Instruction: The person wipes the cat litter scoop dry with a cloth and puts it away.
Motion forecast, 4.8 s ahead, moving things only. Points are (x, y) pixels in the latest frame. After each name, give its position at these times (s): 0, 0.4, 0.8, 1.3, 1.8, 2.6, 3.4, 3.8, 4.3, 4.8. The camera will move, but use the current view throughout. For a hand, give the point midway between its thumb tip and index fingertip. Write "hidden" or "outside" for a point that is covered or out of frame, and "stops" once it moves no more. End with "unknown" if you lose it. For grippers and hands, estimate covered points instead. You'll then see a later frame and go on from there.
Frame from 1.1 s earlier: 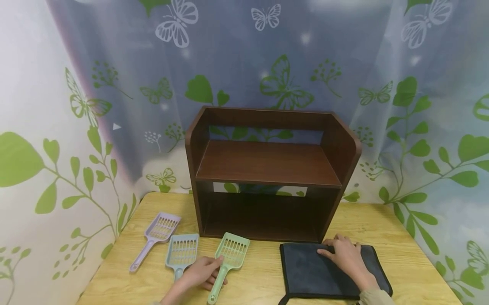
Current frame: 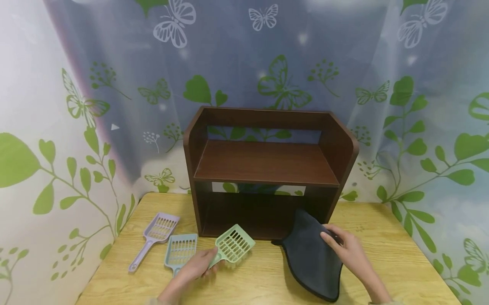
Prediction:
green litter scoop: (231, 248) (233, 235) (237, 231) (242, 228) (247, 228) (257, 235) (258, 233) (261, 232) (257, 232) (258, 223)
dark blue cloth: (312, 255) (302, 253) (296, 249) (294, 245) (303, 247) (307, 237) (306, 239) (313, 239) (306, 235) (304, 234)
left hand: (222, 250) (224, 238) (228, 234) (233, 228) (237, 228) (252, 228) (256, 228) (254, 228) (256, 226) (251, 222)
right hand: (315, 225) (307, 223) (303, 222) (303, 215) (299, 209) (258, 218) (259, 218) (272, 208) (255, 218) (260, 230)

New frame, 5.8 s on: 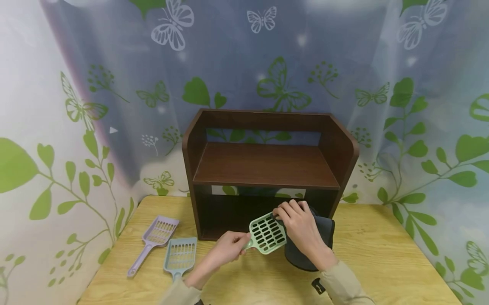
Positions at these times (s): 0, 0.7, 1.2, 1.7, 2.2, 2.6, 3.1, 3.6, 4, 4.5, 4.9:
green litter scoop: (263, 237) (254, 221) (264, 225) (268, 230) (262, 227) (269, 231) (267, 235) (264, 246) (267, 252) (267, 246) (265, 242)
dark blue cloth: (316, 236) (297, 257) (281, 257) (281, 254) (284, 259) (282, 258) (298, 248) (303, 244) (301, 222) (310, 225) (302, 250)
left hand: (253, 237) (243, 222) (251, 226) (254, 228) (249, 225) (256, 230) (253, 236) (247, 244) (256, 244) (253, 241) (249, 238)
right hand: (277, 208) (286, 219) (287, 212) (284, 204) (289, 215) (287, 209) (284, 203) (272, 218) (253, 228) (263, 220) (279, 212)

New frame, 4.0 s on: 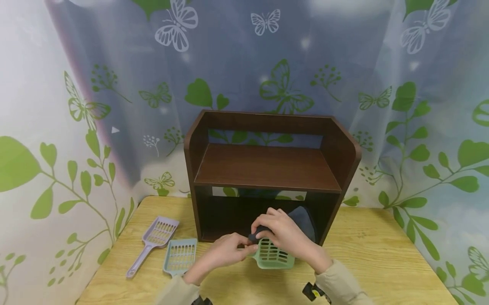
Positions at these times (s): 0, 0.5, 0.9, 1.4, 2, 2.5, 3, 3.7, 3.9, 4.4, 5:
green litter scoop: (267, 254) (268, 248) (266, 244) (264, 232) (264, 229) (263, 220) (266, 220) (270, 229) (275, 235) (269, 233) (262, 238)
dark blue cloth: (302, 225) (311, 228) (303, 253) (288, 257) (278, 254) (265, 265) (267, 265) (282, 260) (283, 262) (284, 260) (307, 257)
left hand: (256, 246) (253, 243) (250, 240) (250, 232) (256, 234) (256, 227) (259, 229) (259, 236) (263, 236) (258, 234) (249, 239)
right hand: (254, 230) (264, 222) (280, 214) (289, 212) (295, 216) (276, 228) (281, 226) (290, 211) (289, 210) (289, 214) (287, 226)

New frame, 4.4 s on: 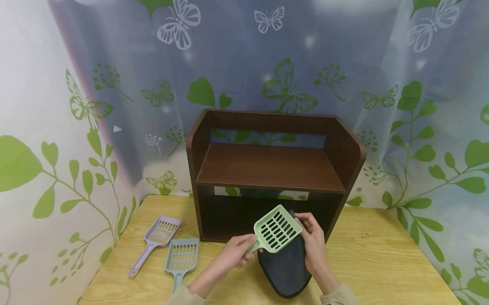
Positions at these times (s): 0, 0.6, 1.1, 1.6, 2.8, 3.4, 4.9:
green litter scoop: (272, 233) (264, 238) (266, 241) (264, 239) (240, 167) (229, 148) (229, 154)
dark blue cloth: (287, 261) (310, 258) (326, 251) (303, 255) (301, 255) (301, 257) (299, 260)
left hand: (260, 234) (251, 239) (255, 243) (248, 242) (228, 178) (229, 159) (215, 158)
right hand: (291, 214) (290, 226) (276, 232) (280, 217) (287, 217) (288, 219) (285, 222)

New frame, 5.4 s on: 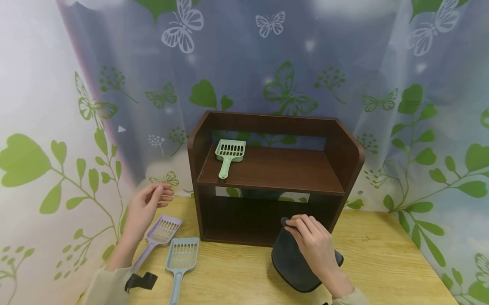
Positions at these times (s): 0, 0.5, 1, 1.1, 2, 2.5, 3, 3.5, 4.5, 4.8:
light blue litter scoop: (182, 260) (182, 260) (182, 260) (182, 260) (180, 261) (200, 259) (223, 251) (247, 242) (255, 233) (256, 234)
dark blue cloth: (296, 259) (294, 261) (293, 261) (293, 262) (295, 263) (299, 262) (302, 261) (302, 251) (299, 220) (301, 222)
left hand: (172, 185) (163, 222) (163, 256) (166, 262) (178, 268) (194, 265) (214, 254) (237, 244) (252, 231) (256, 232)
right hand: (284, 222) (281, 223) (281, 224) (281, 224) (283, 225) (287, 223) (291, 220) (286, 214) (261, 224) (257, 226)

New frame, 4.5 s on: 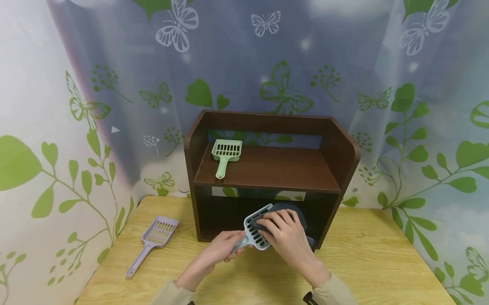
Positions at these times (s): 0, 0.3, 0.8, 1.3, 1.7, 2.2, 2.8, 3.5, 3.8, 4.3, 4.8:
light blue litter scoop: (254, 233) (255, 234) (261, 231) (259, 232) (255, 228) (257, 229) (262, 231) (258, 226) (259, 224) (264, 222) (272, 231)
dark blue cloth: (296, 219) (299, 221) (311, 227) (302, 219) (297, 215) (291, 212) (303, 234) (290, 256) (288, 257) (285, 255) (283, 259)
right hand: (258, 223) (255, 225) (268, 211) (260, 218) (260, 230) (272, 229) (274, 216) (281, 222) (292, 218) (296, 212) (290, 204)

